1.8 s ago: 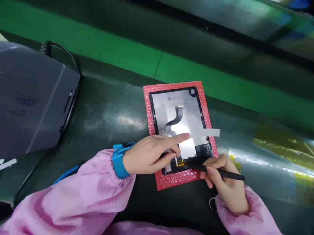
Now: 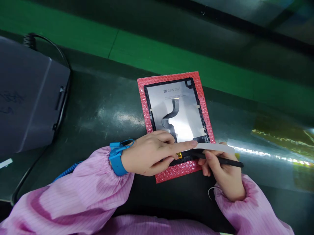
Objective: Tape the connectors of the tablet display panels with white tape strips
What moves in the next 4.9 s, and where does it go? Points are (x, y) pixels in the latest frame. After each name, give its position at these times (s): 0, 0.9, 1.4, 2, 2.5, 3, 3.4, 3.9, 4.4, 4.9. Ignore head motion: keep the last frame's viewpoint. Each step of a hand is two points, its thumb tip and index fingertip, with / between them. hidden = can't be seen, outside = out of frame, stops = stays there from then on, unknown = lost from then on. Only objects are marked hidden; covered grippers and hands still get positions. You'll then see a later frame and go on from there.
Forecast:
black tweezers: (217, 159) (246, 132) (188, 123) (185, 121) (185, 121) (186, 118) (185, 120) (185, 120) (186, 117) (184, 102)
white tape strip: hidden hidden (140, 149) (138, 138) (137, 139) (142, 138) (143, 141) (144, 139) (144, 135) (155, 127)
left hand: (172, 157)/(200, 145) (167, 156)/(195, 145) (139, 122)/(156, 122) (149, 134)/(163, 135) (157, 141)/(165, 136) (164, 151)/(171, 141) (152, 131)/(154, 132) (157, 139)/(164, 135) (159, 140)/(164, 135) (159, 140)/(167, 134)
right hand: (207, 155)/(209, 161) (198, 146)/(238, 144) (165, 130)/(186, 125) (162, 127)/(182, 122) (162, 127)/(182, 122) (163, 124)/(183, 118) (163, 128)/(184, 121) (163, 127)/(182, 121) (162, 127)/(184, 119) (161, 111)/(180, 104)

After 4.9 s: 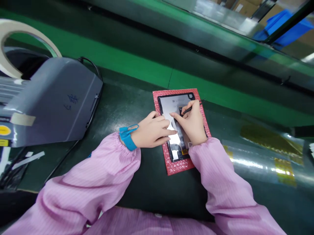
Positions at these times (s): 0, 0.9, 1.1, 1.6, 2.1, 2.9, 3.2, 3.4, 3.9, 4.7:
tablet display panel on red bubble wrap: (181, 126) (187, 114) (197, 86) (221, 52) stops
black tweezers: (190, 108) (217, 105) (228, 87) (276, 58) outside (255, 165) (258, 168) (256, 166) (256, 162) (265, 164)
white tape strip: (173, 122) (208, 46) stops
left hand: (170, 138)/(175, 134) (161, 119)/(163, 104) (158, 116)/(162, 103) (153, 116)/(160, 105) (176, 133)/(184, 129) (212, 163)/(222, 157) stops
right hand: (171, 115)/(187, 110) (201, 105)/(215, 103) (214, 83)/(229, 85) (289, 37)/(279, 59) outside (251, 157)/(245, 162) (254, 156)/(249, 161) (250, 156)/(244, 161) (250, 153)/(245, 160) (258, 154)/(250, 159)

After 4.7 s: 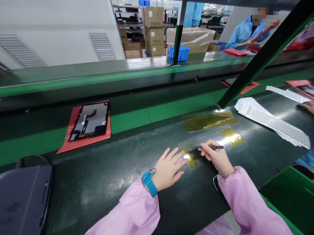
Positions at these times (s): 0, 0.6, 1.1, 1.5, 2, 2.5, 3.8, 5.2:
tablet display panel on red bubble wrap: (237, 83) (237, 83) (237, 83) (237, 83) (237, 83) (237, 83) (237, 83) (202, 92)
black tweezers: (210, 148) (195, 149) (195, 152) (196, 153) (197, 156) (182, 151) (178, 145) hidden
white tape strip: outside outside outside outside (128, 181) (142, 151) (144, 152) (143, 149)
small yellow tape piece: (190, 149) (179, 150) (180, 152) (181, 154) (181, 156) (164, 152) (164, 147) hidden
left hand: (183, 173)/(188, 161) (156, 168)/(163, 162) outside outside (124, 197)/(130, 191) (152, 166)/(150, 153) (150, 166)/(150, 155) (147, 159)/(150, 152)
right hand: (200, 144)/(203, 150) (190, 145)/(192, 149) unknown

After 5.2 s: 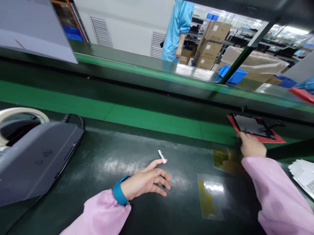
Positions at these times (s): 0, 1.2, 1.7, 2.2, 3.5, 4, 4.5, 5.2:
tablet display panel on red bubble wrap: (253, 127) (180, 141) (164, 151) (157, 151) (161, 147) stops
black tweezers: hidden (172, 142) (222, 218) outside (184, 167) (184, 169) stops
white tape strip: (162, 156) (134, 139) (125, 124) (123, 137) (169, 153) (167, 152) (168, 152) (176, 171)
small yellow tape piece: hidden (172, 131) (224, 188) (234, 191) (165, 168) stops
left hand: (164, 171)/(167, 163) (150, 149)/(137, 137) (142, 145)/(130, 124) (136, 152)/(131, 138) (154, 166)/(163, 155) (155, 167)/(163, 155) (154, 165)/(162, 154) (153, 178)/(168, 173)
right hand: (241, 140)/(237, 140) (174, 151)/(168, 154) (199, 221)/outside outside (175, 166)/(179, 169) (174, 168)/(178, 171) (173, 169)/(178, 172) (173, 170)/(177, 173)

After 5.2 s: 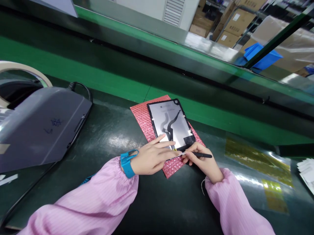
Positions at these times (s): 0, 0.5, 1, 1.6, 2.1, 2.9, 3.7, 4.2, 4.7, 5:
tablet display panel on red bubble wrap: (171, 129) (171, 129) (171, 129) (171, 129) (171, 129) (171, 129) (172, 131) (173, 132) (170, 96) (120, 88)
black tweezers: (197, 154) (205, 148) (211, 133) (178, 125) (176, 127) (175, 118) (200, 125) (199, 125) (200, 101) (236, 137)
white tape strip: (185, 153) (185, 149) (188, 137) (162, 129) (161, 130) (160, 126) (170, 90) stops
left hand: (163, 157)/(179, 154) (160, 157)/(178, 152) (160, 149)/(176, 148) (159, 146)/(169, 140) (159, 146)/(168, 140) (158, 146)/(169, 140) (163, 158)/(177, 152) (158, 157)/(183, 154) (160, 160)/(183, 157) (160, 161)/(180, 157)
right hand: (185, 153)/(187, 155) (192, 150)/(195, 147) (192, 134)/(207, 137) (163, 129)/(177, 127) (161, 129)/(175, 128) (163, 115)/(173, 118) (185, 124)/(197, 124) (189, 127)/(199, 126) (192, 97)/(207, 98) (227, 132)/(229, 138)

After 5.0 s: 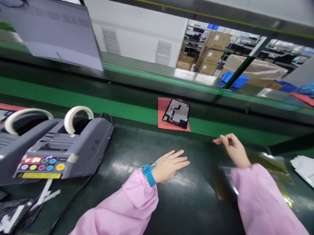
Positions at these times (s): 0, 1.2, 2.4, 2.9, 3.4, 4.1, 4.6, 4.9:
black tweezers: (229, 140) (252, 193) hidden hidden (250, 187) (258, 181) (259, 182) (259, 185)
white tape strip: (45, 189) hidden (45, 196) (117, 180) (167, 144) (171, 146) (171, 145) (170, 148)
left hand: (174, 170)/(190, 164) (212, 194)/(220, 189) (18, 224)/(63, 215) (113, 196)/(119, 208) (171, 152)/(170, 158) (179, 158)/(172, 158) (179, 160)/(172, 157) (177, 158)/(171, 160)
right hand: (222, 137)/(225, 143) (240, 185)/(241, 191) unknown

